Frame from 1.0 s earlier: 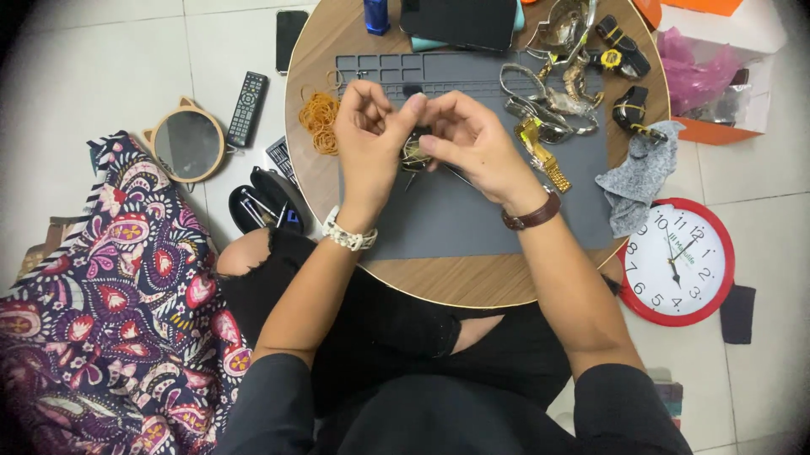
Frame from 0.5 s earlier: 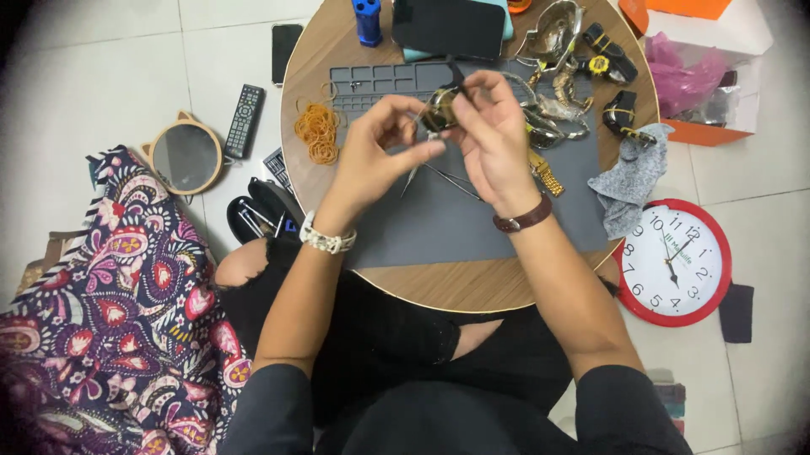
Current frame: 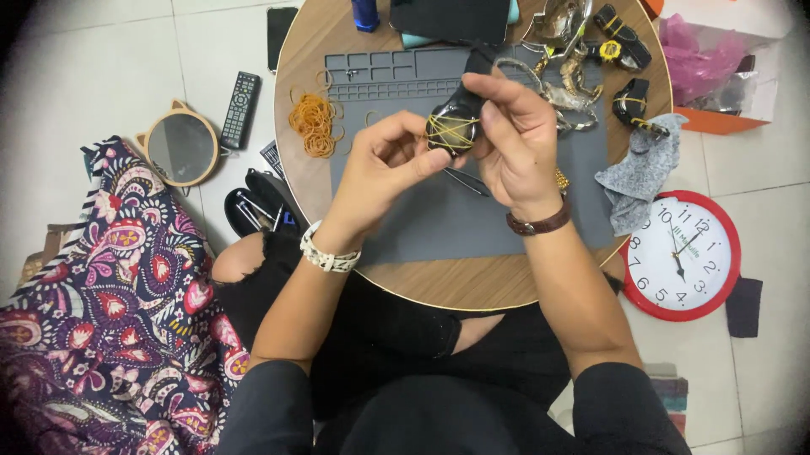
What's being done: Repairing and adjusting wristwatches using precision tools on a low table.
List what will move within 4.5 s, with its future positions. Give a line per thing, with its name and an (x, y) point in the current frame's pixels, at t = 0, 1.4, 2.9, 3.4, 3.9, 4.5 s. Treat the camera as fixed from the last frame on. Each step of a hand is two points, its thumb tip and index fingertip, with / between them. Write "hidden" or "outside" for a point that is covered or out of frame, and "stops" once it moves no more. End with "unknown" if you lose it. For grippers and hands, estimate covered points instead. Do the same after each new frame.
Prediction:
black wristwatch wrapped in yellow rubber bands: (454, 125) (456, 82) (427, 99) stops
left hand: (447, 156)/(439, 145) (454, 176)/(446, 149) (415, 112)/(412, 108) (409, 113)/(409, 111) (411, 111)/(415, 105) (401, 111)/(404, 114)
right hand: (484, 106)/(466, 81) (481, 83)/(485, 71) (433, 122)/(448, 90) (435, 120)/(445, 93) stops

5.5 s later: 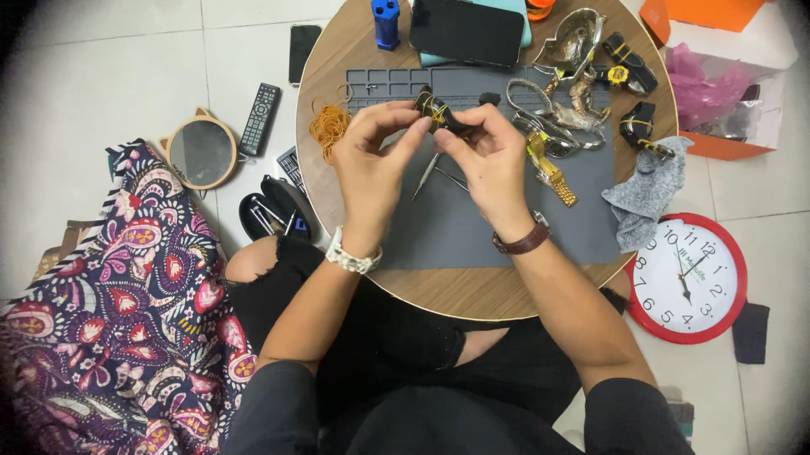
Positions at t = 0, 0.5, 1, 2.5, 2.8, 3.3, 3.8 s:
black wristwatch wrapped in yellow rubber bands: (437, 112) (432, 115) (441, 117) (420, 133) (434, 118) (445, 110) (428, 150)
left hand: (425, 124)/(414, 113) (409, 116)/(402, 118) (412, 124)/(398, 107) (400, 129)/(401, 123) (426, 139)/(423, 132) (433, 150)/(436, 148) (393, 113)/(392, 124)
right hand: (441, 131)/(453, 116) (435, 132)/(448, 117) (457, 132)/(468, 115) (433, 145)/(424, 123) (455, 129)/(443, 121) (469, 111)/(450, 112) (444, 141)/(440, 150)

